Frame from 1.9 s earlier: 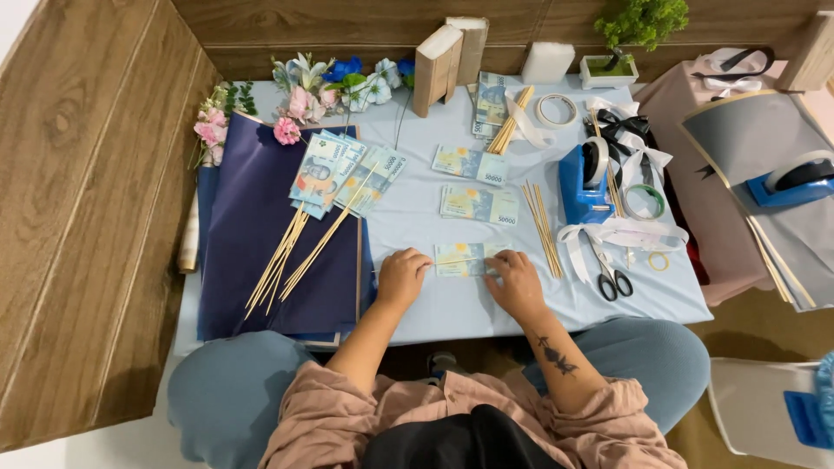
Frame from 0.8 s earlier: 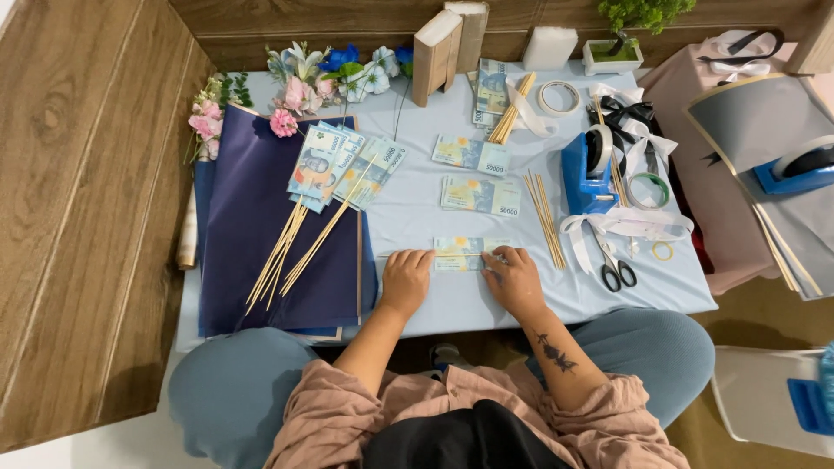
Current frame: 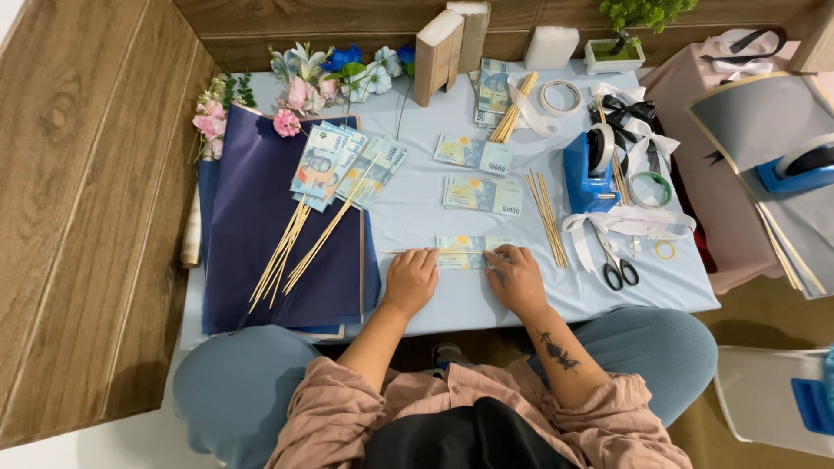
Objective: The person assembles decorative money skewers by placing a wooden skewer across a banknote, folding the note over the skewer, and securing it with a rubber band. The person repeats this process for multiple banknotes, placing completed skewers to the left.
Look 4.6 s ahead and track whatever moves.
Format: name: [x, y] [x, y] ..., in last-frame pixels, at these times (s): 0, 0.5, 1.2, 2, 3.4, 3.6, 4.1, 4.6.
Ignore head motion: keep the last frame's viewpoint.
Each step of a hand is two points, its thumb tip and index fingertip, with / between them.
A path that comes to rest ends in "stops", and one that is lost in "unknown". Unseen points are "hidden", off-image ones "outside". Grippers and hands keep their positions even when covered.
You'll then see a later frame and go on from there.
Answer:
right hand: [490, 271]/[487, 254] [490, 271]/[487, 253] [529, 241]/[528, 225] [609, 189]/[626, 199] [502, 256]/[517, 230] [486, 251]/[499, 240] [485, 251]/[493, 243] [482, 257]/[494, 251]

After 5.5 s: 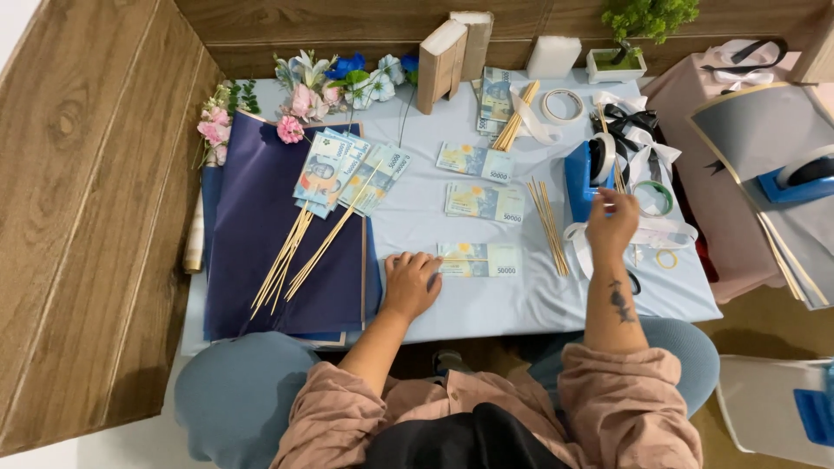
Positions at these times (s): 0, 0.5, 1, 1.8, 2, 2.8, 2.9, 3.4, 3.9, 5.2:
right hand: [599, 198]/[598, 193] [611, 191]/[614, 201] [608, 208]/[613, 217] [509, 248]/[517, 226] [456, 261]/[468, 245] [449, 255]/[459, 246] [448, 257]/[459, 247] [443, 264]/[453, 253] [445, 262]/[447, 261] [533, 254]/[531, 248]

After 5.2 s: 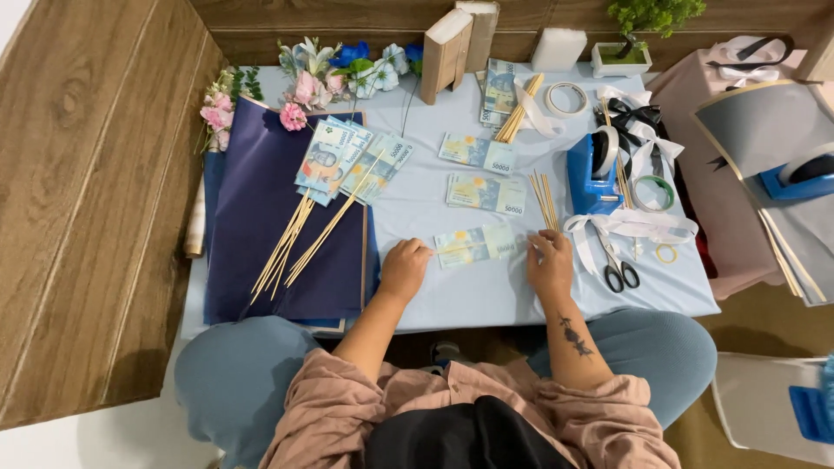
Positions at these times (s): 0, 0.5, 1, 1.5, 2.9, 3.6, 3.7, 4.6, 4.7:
blue 50000 banknote: [476, 244] [428, 193] [408, 190] stops
wooden skewer: [439, 251] [398, 216] [385, 216] stops
blue 50000 banknote: [486, 194] [486, 194] [486, 194] [486, 194] [487, 227] [477, 251] stops
wooden skewer: hidden hidden hidden hidden hidden hidden hidden [536, 207] [517, 218]
left hand: [428, 254]/[430, 254] [390, 224]/[391, 223] [398, 240]/[386, 218] [399, 241]/[391, 217] [397, 242]/[395, 218] [401, 252]/[393, 245] [403, 253]/[401, 243] [426, 279]/[434, 264] [433, 274]/[440, 261]
right hand: [532, 246]/[531, 239] [523, 248]/[526, 236] [521, 247]/[521, 232] [522, 248]/[521, 233] [518, 258]/[507, 250] [558, 239]/[561, 234] [563, 242]/[562, 238] [535, 240]/[533, 239] [518, 250]/[516, 247]

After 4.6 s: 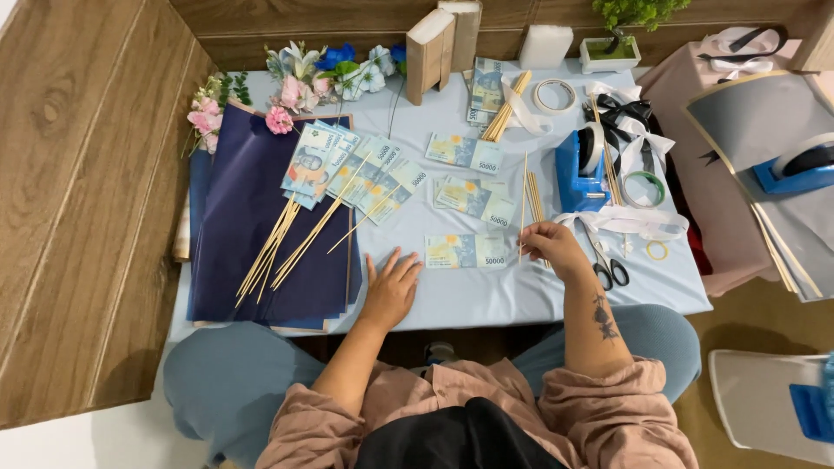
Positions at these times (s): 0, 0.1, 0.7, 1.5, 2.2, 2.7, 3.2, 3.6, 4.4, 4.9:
wooden skewer: [524, 206] [504, 217] [457, 243] [438, 251] stops
left hand: [413, 280]/[422, 264] [421, 275]/[428, 262] [421, 249]/[431, 245] [416, 260]/[430, 255] [422, 256]/[426, 258] [422, 256]/[424, 263] [423, 265]/[428, 258] stops
right hand: [523, 239]/[522, 238] [506, 249]/[505, 247] [497, 260]/[496, 249] [488, 262]/[477, 255] [491, 262]/[478, 255] [490, 261]/[477, 256] [489, 260]/[480, 255] [490, 261]/[478, 256] [607, 187]/[609, 190] [609, 181]/[613, 186]

